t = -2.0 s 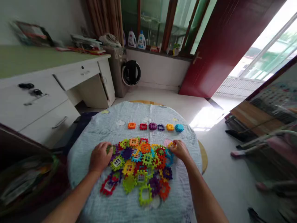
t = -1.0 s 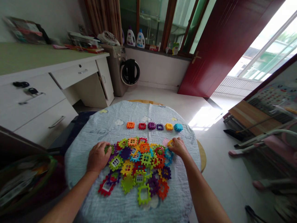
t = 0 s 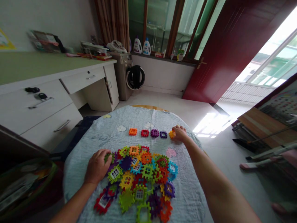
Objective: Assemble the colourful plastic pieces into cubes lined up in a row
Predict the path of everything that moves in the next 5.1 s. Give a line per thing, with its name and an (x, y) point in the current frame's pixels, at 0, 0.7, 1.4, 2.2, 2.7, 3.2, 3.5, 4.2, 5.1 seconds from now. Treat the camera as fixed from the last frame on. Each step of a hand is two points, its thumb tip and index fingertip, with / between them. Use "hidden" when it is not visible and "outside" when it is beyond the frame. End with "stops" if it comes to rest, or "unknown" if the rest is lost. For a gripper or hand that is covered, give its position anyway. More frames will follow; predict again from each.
orange plastic frame piece: (147, 158) (147, 158) (147, 158) (147, 158) (147, 158) (147, 158) (147, 158) (147, 158) (152, 155)
right hand: (173, 139)/(172, 131) (173, 137)/(170, 132) (172, 147)/(171, 138) (172, 158)/(170, 157) (172, 158)/(170, 158) (137, 164)/(136, 155) (122, 177)/(124, 162) (149, 172)/(144, 171) (154, 159)/(152, 155)

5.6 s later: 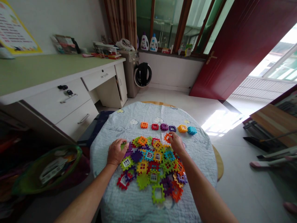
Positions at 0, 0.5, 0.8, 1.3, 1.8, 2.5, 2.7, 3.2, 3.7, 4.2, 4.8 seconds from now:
orange plastic frame piece: (168, 138) (169, 138) (158, 136) (141, 140) (141, 139) (143, 123) stops
orange plastic window piece: (142, 141) (142, 141) (142, 141) (138, 141) (137, 138) (140, 121) (140, 121) (140, 121) hidden hidden hidden
right hand: (171, 138)/(168, 134) (169, 142)/(170, 139) (157, 139)/(160, 133) (141, 145)/(144, 140) (140, 144)/(144, 140) (143, 128)/(144, 122) (143, 128)/(144, 124) (141, 128)/(144, 121) (168, 153)/(166, 145) (176, 157)/(174, 152) (183, 155)/(182, 151)

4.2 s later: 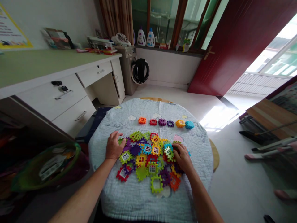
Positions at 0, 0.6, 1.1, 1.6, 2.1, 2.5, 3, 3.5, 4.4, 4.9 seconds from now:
left hand: (124, 139)/(123, 136) (124, 139)/(125, 138) (122, 139)/(124, 138) (123, 139)/(124, 138) (123, 139)/(124, 139) (123, 138)/(124, 139) (122, 138)/(124, 139) (121, 137)/(123, 138) (124, 149)/(122, 143) (118, 142)/(118, 140)
right hand: (174, 150)/(171, 146) (180, 148)/(179, 144) (178, 148)/(177, 146) stops

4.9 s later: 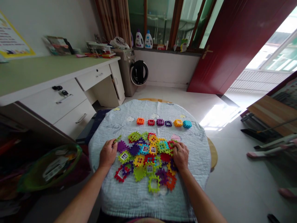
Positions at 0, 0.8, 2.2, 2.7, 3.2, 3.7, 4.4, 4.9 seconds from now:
right hand: (176, 147)/(172, 147) (179, 148)/(177, 145) (185, 147)/(182, 144) (179, 146)/(176, 145) stops

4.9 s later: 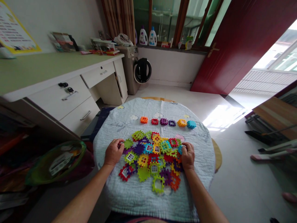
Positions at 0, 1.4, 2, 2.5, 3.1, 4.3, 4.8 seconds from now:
left hand: (123, 144)/(124, 142) (124, 143)/(124, 142) (124, 142)/(124, 142) (124, 143)/(124, 142) (122, 143)/(124, 142) (125, 141)/(124, 139) (126, 138)/(125, 137)
right hand: (184, 146)/(181, 145) (185, 146)/(183, 144) (186, 147)/(183, 145) (188, 146)/(184, 145) (185, 146)/(182, 145) (195, 148)/(189, 145) (170, 150)/(168, 139)

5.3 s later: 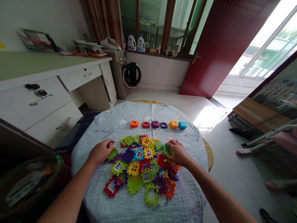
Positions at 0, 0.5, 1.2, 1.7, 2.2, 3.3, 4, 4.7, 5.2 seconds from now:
green plastic window piece: (167, 149) (163, 142) (160, 138) (128, 142) (120, 141) (120, 142) (121, 144) (120, 124) (124, 123)
left hand: (115, 145)/(115, 144) (117, 146)/(116, 144) (116, 146)/(116, 144) (124, 146)/(123, 141) (118, 140)/(118, 136) (124, 147)/(122, 134) (123, 150)/(124, 138) (119, 129)/(120, 122) (122, 129)/(125, 121)
right hand: (167, 156)/(164, 146) (163, 147)/(160, 137) (161, 144)/(159, 136) (131, 152)/(131, 144) (120, 146)/(123, 135) (124, 141)/(126, 137) (123, 144)/(126, 141) (182, 144)/(182, 144) (183, 143)/(182, 145)

